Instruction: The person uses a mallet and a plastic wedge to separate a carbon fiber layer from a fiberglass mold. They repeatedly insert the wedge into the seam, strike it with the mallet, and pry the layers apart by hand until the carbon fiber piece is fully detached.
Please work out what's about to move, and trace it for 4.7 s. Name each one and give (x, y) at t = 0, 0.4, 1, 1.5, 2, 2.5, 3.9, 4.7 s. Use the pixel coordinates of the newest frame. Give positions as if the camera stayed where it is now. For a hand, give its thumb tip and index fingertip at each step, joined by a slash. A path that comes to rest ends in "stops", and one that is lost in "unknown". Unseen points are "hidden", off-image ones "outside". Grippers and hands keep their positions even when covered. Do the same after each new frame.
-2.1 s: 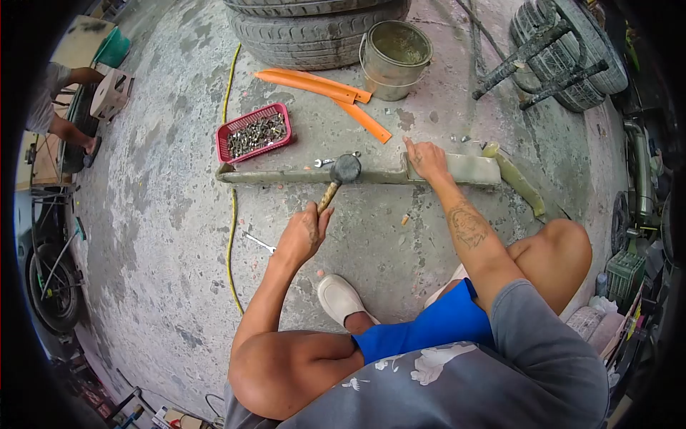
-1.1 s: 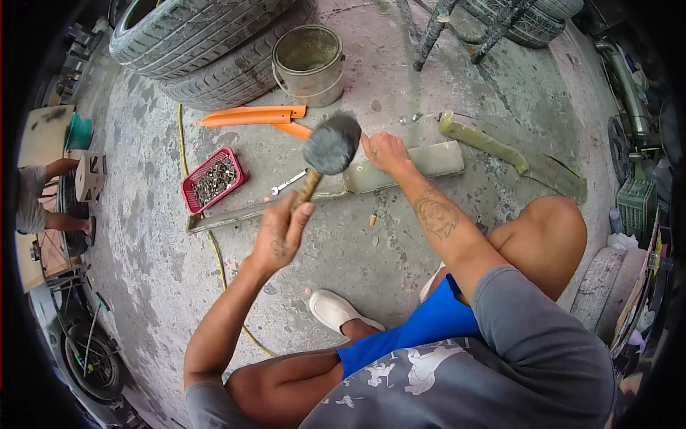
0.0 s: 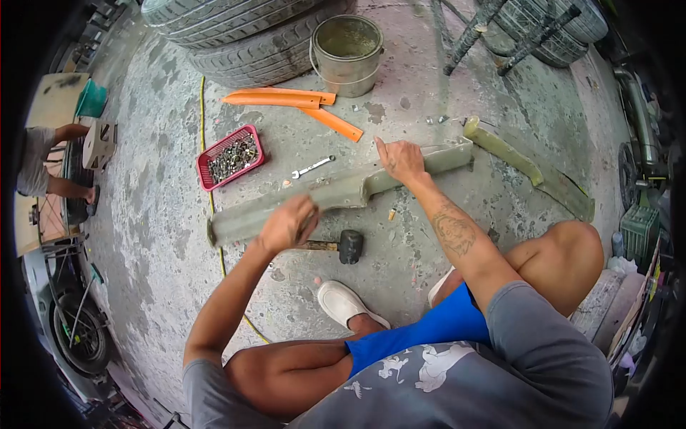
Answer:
black rubber mallet with wooden handle: (337, 247) (337, 247) (337, 247) (330, 244) (332, 244) (291, 202) (245, 137) (231, 126)
orange plastic wedge: (332, 122) (330, 120) (356, 119) (336, 117) (340, 139) (347, 146) (370, 159) (367, 150)
left hand: (315, 218)/(313, 210) (347, 128)/(359, 116) (372, 86)/(361, 82) (318, 251)/(314, 234) (312, 244)/(314, 236) (284, 222)/(277, 214) (259, 159)/(253, 179) (234, 175)/(239, 180)
right hand: (377, 139)/(391, 155) (382, 158)/(392, 168) (339, 116)/(342, 103) (296, 109)/(315, 121) (304, 135)/(323, 149) (313, 156)/(333, 166) (335, 158)/(356, 174) (332, 157)/(353, 165)

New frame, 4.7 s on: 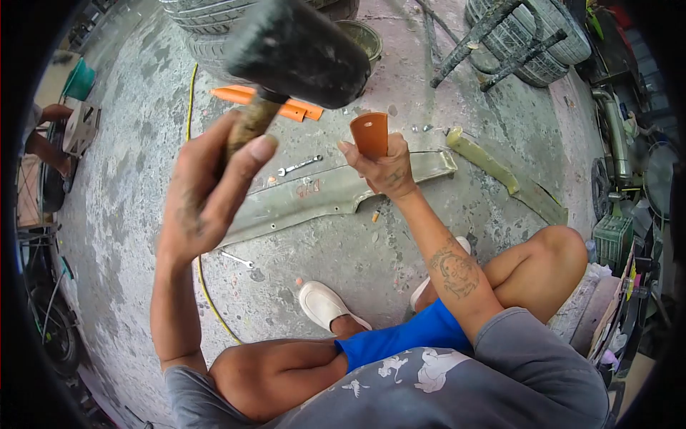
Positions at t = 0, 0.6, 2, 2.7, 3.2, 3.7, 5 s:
black rubber mallet with wooden handle: (279, 80) (318, 130) (453, 310) (405, 382) (400, 378) (356, 384) (383, 284)
orange plastic wedge: (372, 142) (380, 153) (388, 183) (397, 207) (371, 220) (345, 226) (362, 217)
left hand: (268, 132)/(262, 145) (299, 166)/(292, 145) (548, 349)/(523, 340) (505, 336)/(495, 336) (505, 344)/(477, 350) (476, 361)/(458, 362) (470, 326)/(461, 333)
right hand: (339, 145)/(356, 155) (346, 149)/(363, 161) (375, 192)/(376, 189) (378, 201)/(394, 202) (350, 223)/(364, 223) (327, 227)/(346, 226) (349, 219)/(357, 215)

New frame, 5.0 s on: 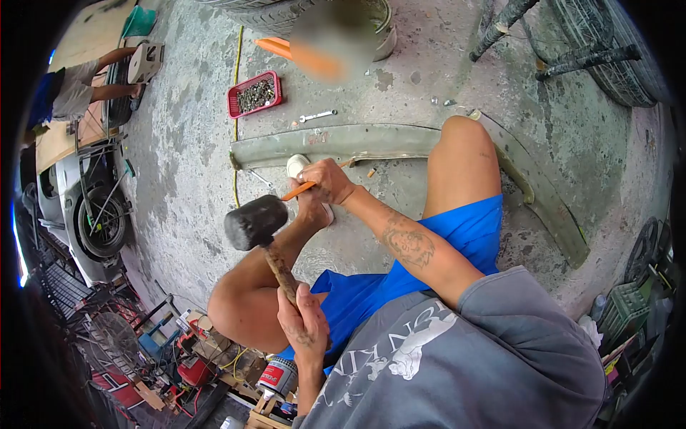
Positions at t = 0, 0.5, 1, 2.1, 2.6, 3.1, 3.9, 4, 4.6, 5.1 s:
black rubber mallet with wooden handle: (264, 240) (237, 257) (150, 279) (240, 192) (263, 181) (288, 180) (319, 180) (324, 184) (287, 212) (287, 216)
orange plastic wedge: (309, 186) (296, 191) (288, 187) (298, 170) (318, 166) (342, 165) (380, 172) (384, 181) (375, 229) (375, 229)
left hand: (292, 289)/(297, 292) (278, 296)/(290, 295) (182, 307)/(189, 306) (260, 218)/(258, 210) (274, 211)/(274, 204) (299, 210)/(299, 209) (322, 211)/(319, 206) (322, 214)/(316, 207) (294, 231)/(285, 226) (377, 195)/(370, 171)
right hand: (296, 185)/(307, 183) (278, 194)/(290, 192) (270, 194)/(280, 191) (288, 174)/(295, 168) (306, 169)/(314, 164) (328, 170)/(336, 161) (384, 169)/(377, 166) (380, 180)/(378, 177) (347, 177)/(349, 169) (369, 143)/(376, 134)

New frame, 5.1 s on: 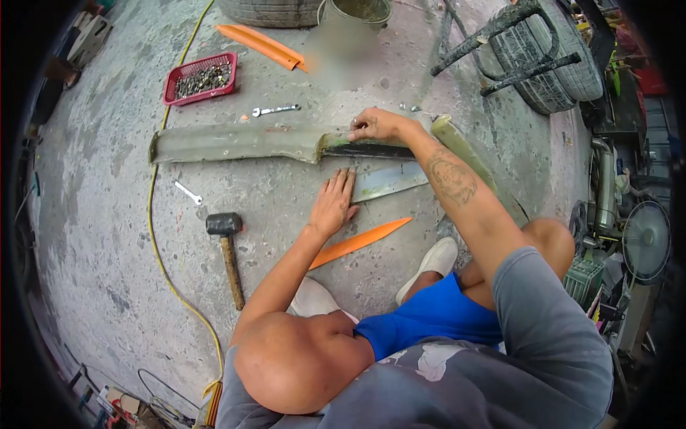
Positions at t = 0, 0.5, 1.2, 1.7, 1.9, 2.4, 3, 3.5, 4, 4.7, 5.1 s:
orange plastic wedge: (357, 242) (357, 242) (357, 242) (357, 242) (357, 243) (305, 249) (263, 265) (268, 257) (274, 236) (343, 123) (398, 109)
long fiberglass mold with carbon fiber layer: (298, 144) (301, 121) (298, 123) (299, 122) (300, 124) (292, 143) (296, 146) (309, 140) stops
small pale fiberglass mold section: (384, 181) (345, 210) (157, 309) (167, 308) stops
left hand: (355, 200)/(352, 167) (294, 250)/(292, 225) (180, 321)/(171, 335) (276, 264)/(264, 249) (323, 269)/(316, 246) (277, 269)/(278, 263) (207, 265)/(220, 266) (210, 258)/(221, 262) (187, 241)/(203, 254) (226, 42)/(221, 65) (311, 25)/(310, 56)
right hand: (351, 135)/(354, 128) (351, 101)/(354, 102) (350, 104)/(352, 105) (350, 105)/(352, 108) (350, 107)/(351, 111) (348, 137)/(349, 134) (345, 135)/(344, 139) (371, 130)/(367, 128) (437, 170)/(434, 155) (428, 182)/(433, 167) (432, 179)/(438, 161)

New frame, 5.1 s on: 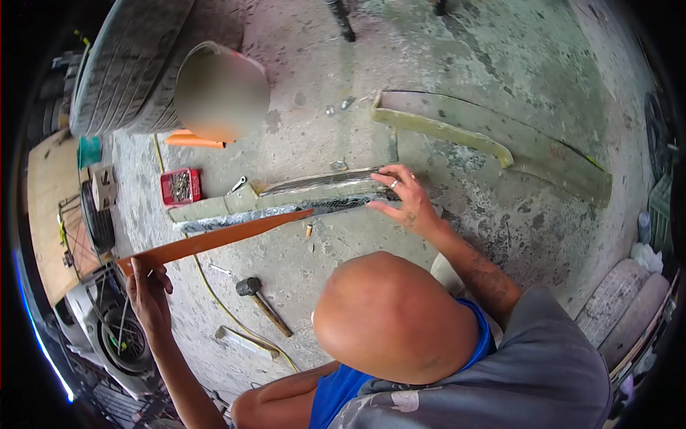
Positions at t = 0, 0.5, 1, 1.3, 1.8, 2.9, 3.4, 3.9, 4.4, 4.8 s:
black rubber mallet with wooden handle: (256, 297) (256, 297) (256, 297) (256, 297) (256, 297) (240, 272) (250, 278) (270, 331) (335, 328) (234, 308)
orange plastic wedge: (212, 239) (194, 265) (181, 277) (178, 282) (252, 299) (316, 278) stops
long fiberglass mold with carbon fiber layer: (270, 202) (264, 203) (263, 198) (268, 200) (267, 205) (254, 194) (255, 196) (271, 195) (269, 200) (254, 198)
left hand: (130, 259)/(149, 259) (140, 285)/(155, 282) (141, 296)/(155, 293) (142, 299)/(156, 296) (205, 299)/(219, 301) (251, 308)/(244, 309) (262, 297)/(254, 294) (264, 326)/(253, 322) (312, 308)/(300, 306) (273, 308)/(264, 305)
right hand: (376, 202)/(375, 175) (376, 193)/(378, 176) (343, 202)/(334, 169) (343, 207)/(335, 175) (355, 204)/(322, 166) (263, 184)/(303, 167) (260, 190)/(310, 183) (264, 200)/(311, 183) (263, 204)/(307, 189) (260, 197)/(301, 180)

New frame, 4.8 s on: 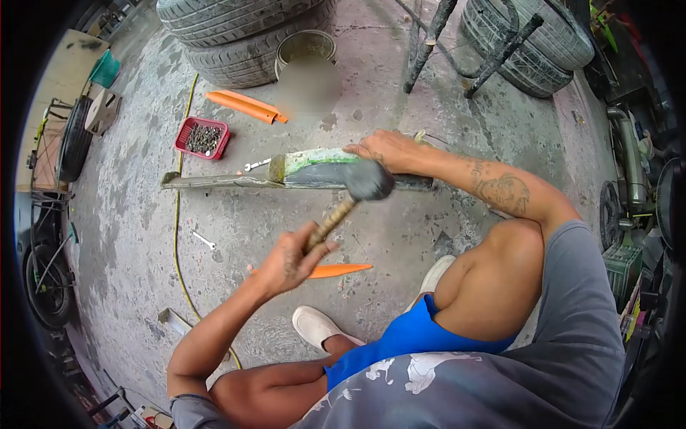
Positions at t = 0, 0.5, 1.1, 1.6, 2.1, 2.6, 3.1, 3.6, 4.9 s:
black rubber mallet with wooden handle: (356, 195) (355, 220) (281, 205) (239, 196) (244, 205) (218, 278) stops
orange plastic wedge: (324, 271) (324, 271) (324, 271) (324, 271) (324, 271) (324, 271) (293, 251) (242, 216) (271, 200)
long fiberglass mold with carbon fiber layer: (292, 173) (289, 170) (280, 170) (281, 168) (277, 169) (276, 193) (285, 189) (293, 177) (301, 189)
left hand: (334, 244)/(316, 244) (316, 252)/(303, 245) (273, 236)/(261, 232) (232, 231)/(220, 230) (239, 238)/(226, 240) (235, 300)/(220, 293) (277, 284)/(269, 279) (225, 238)/(220, 219) (259, 205)/(256, 200)
right hand: (351, 150)/(377, 157) (345, 146)/(369, 149) (342, 143)/(366, 145) (339, 165)/(373, 148) (338, 168)/(369, 146) (354, 201)/(375, 181) (369, 207)/(367, 180) (375, 189)/(377, 174) (378, 186)/(380, 167)

